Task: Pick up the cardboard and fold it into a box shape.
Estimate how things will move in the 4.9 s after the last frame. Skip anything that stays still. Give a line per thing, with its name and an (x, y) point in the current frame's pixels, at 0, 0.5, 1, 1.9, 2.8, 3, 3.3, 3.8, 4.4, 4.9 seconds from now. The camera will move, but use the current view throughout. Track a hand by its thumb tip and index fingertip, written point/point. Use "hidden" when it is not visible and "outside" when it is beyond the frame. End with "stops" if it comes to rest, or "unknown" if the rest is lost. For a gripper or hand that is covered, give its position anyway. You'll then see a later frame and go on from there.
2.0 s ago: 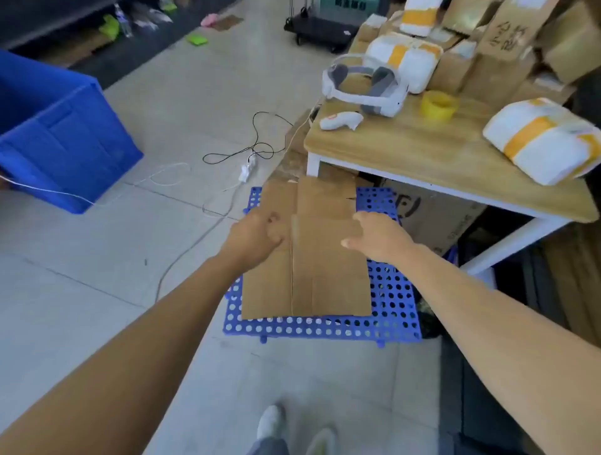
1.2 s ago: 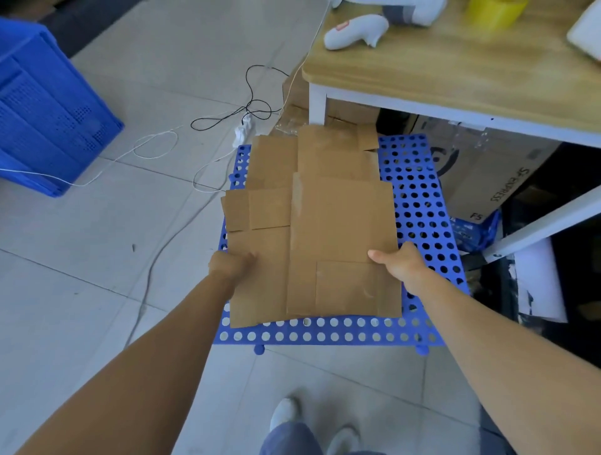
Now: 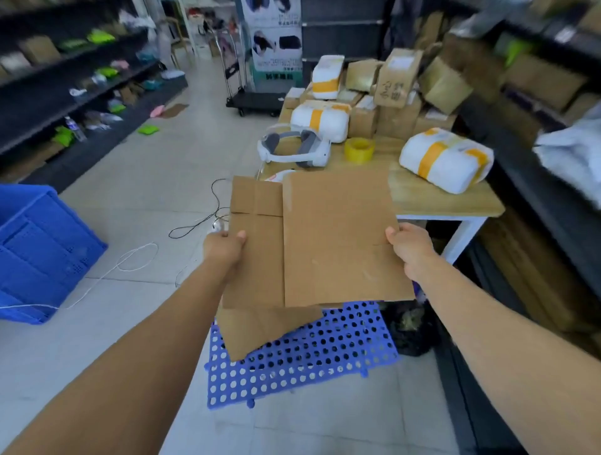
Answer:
brown cardboard box: (343, 237) outside hidden hidden hidden hidden hidden hidden hidden hidden
flattened brown cardboard: (259, 244) (457, 233) hidden hidden hidden hidden hidden hidden hidden hidden
left hand: (244, 233)/(243, 239) (427, 193)/(415, 191) outside outside unknown
right hand: (390, 227)/(383, 230) outside unknown

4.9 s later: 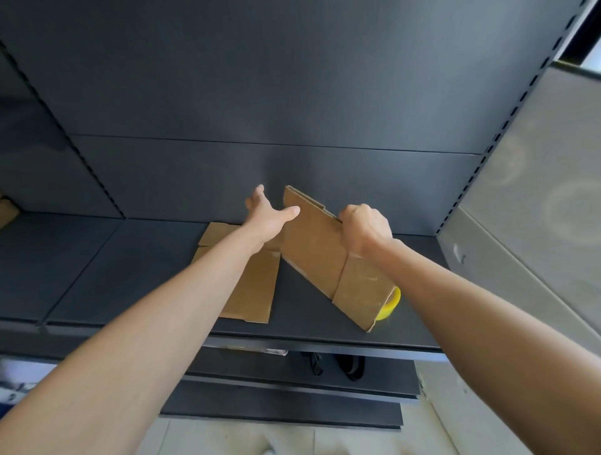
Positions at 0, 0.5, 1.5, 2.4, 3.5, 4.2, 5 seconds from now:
brown cardboard box: (333, 260) (346, 249) (350, 266) (354, 268) (348, 266) (342, 268) (344, 269)
left hand: (295, 206)/(260, 183) (306, 210)/(284, 200) (325, 221)/(305, 222) (310, 234)/(304, 224) (309, 245)/(303, 215) (303, 253)/(317, 233) (325, 266)/(321, 234)
right hand: (362, 232)/(350, 232) (369, 221)/(355, 222) (386, 238)/(406, 229) (387, 233)/(386, 226) (387, 215)/(387, 220) (396, 229)/(384, 228) (380, 251)/(374, 233)

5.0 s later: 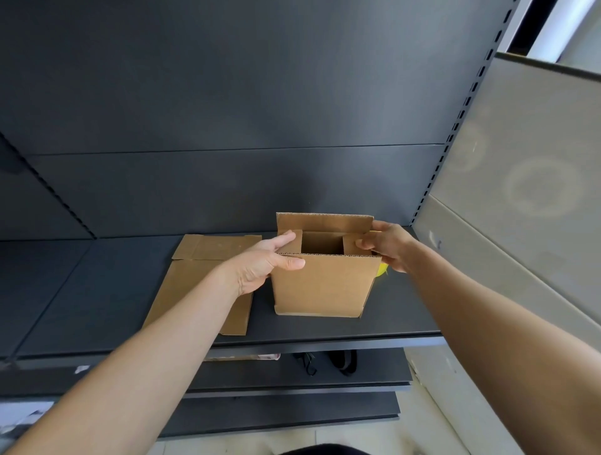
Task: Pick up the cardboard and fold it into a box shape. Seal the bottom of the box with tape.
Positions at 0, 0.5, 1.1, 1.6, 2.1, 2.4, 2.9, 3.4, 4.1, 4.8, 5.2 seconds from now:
brown cardboard box: (325, 266) (327, 268) (342, 270) (344, 270) (344, 265) (343, 265) (343, 269) (346, 269) (362, 259) (350, 271) (340, 273)
yellow tape roll: (381, 269) (381, 269) hidden hidden hidden hidden hidden hidden (392, 255) (399, 217) (367, 223)
left hand: (306, 265)/(299, 234) (310, 255)/(287, 236) (322, 254)/(300, 222) (327, 252)/(314, 225) (323, 251)/(293, 225) (328, 250)/(312, 238) (329, 245)/(317, 237) (333, 240)/(326, 243) (331, 234)/(329, 240) (331, 238)/(328, 244) (316, 207)/(324, 210)
right hand: (358, 245)/(350, 228) (365, 206)/(357, 225) (366, 214)/(359, 228) (358, 227)/(355, 231) (358, 220)/(358, 224) (369, 206)/(363, 225) (363, 240)/(357, 229) (362, 240)/(357, 232) (387, 255)/(374, 244) (371, 188)/(376, 194) (339, 171)/(359, 211)

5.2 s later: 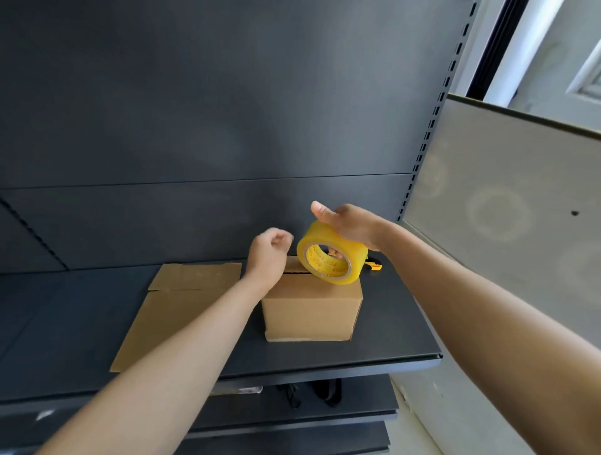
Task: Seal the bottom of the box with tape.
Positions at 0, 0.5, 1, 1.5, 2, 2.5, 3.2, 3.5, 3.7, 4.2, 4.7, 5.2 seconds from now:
yellow tape roll: (332, 253) (328, 255) (320, 250) (336, 255) (325, 258) (323, 257) (333, 253) (345, 259) (332, 261) (325, 264) stops
left hand: (289, 236)/(297, 239) (315, 219)/(313, 224) (293, 221)/(295, 231) (288, 251)/(299, 256) (296, 237)/(291, 250) (291, 246)/(288, 250) (284, 254)/(287, 259) (266, 257)/(265, 257) (240, 255)/(237, 255) (253, 273)/(255, 277) (271, 288)/(272, 293) (281, 250)/(287, 253)
right hand: (308, 202)/(330, 240) (303, 198)/(324, 233) (313, 214)/(320, 244) (321, 216)/(329, 243) (292, 223)/(321, 243) (289, 224)/(321, 242) (315, 228)/(328, 234) (307, 240)/(332, 237) (292, 248)/(311, 240) (283, 252)/(291, 240) (285, 253)/(292, 240) (281, 249)/(297, 242)

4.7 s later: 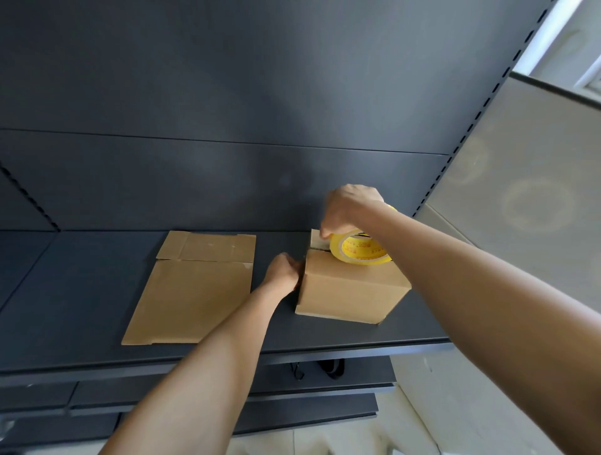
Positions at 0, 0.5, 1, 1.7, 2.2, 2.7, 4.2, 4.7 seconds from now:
brown cardboard box: (350, 280) (354, 280) (358, 279) (361, 274) (364, 271) (365, 268) (335, 258) (323, 254)
yellow tape roll: (362, 242) (364, 243) (374, 238) (462, 251) (453, 263) (454, 249) (403, 287) (381, 296)
left hand: (295, 265)/(297, 270) (316, 226)/(318, 229) (317, 229)/(323, 230) (317, 228)/(321, 225) (316, 229)/(320, 228) (317, 229)/(321, 227) (377, 241)/(354, 235) (365, 259)/(339, 238)
right hand: (322, 230)/(330, 217) (319, 226)/(337, 219) (339, 216)/(361, 218) (409, 231)/(443, 229) (412, 246)/(427, 232) (411, 237)/(441, 230) (384, 269)/(383, 271) (385, 296)/(376, 294)

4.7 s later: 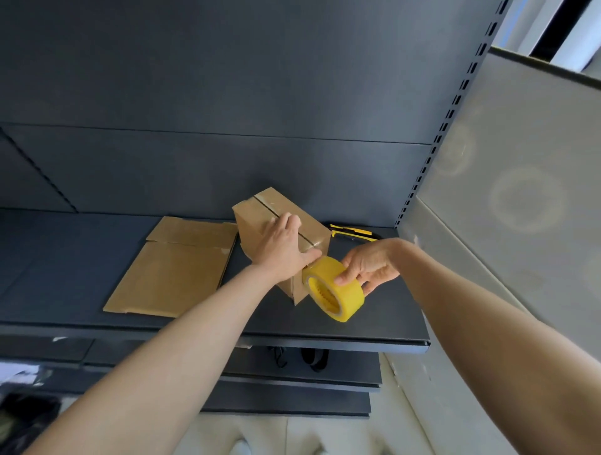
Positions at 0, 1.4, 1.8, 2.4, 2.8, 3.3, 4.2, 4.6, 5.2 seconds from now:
brown cardboard box: (280, 242) (257, 223) stops
yellow tape roll: (333, 288) (293, 285) (289, 286) (280, 286) (278, 286) (272, 287) (299, 292) (329, 273) (328, 248)
yellow and black utility knife: (355, 234) (355, 234) (355, 234) (362, 239) (361, 226) (302, 246) (353, 248) (330, 237) hidden
left hand: (320, 249)/(299, 227) (278, 253)/(245, 258) (283, 258)/(271, 264) (274, 253)/(267, 258) (272, 252)/(264, 258) (270, 250)/(257, 260) (296, 261)/(297, 260) (334, 247)/(335, 246) (321, 239)/(320, 236)
right hand: (335, 288)/(331, 286) (287, 228)/(293, 235) (341, 238)/(341, 235) (356, 254)/(358, 234) (342, 237)/(345, 229) (308, 248)/(299, 240) (338, 254)/(341, 247) (332, 244)/(336, 257) (337, 229)/(334, 235)

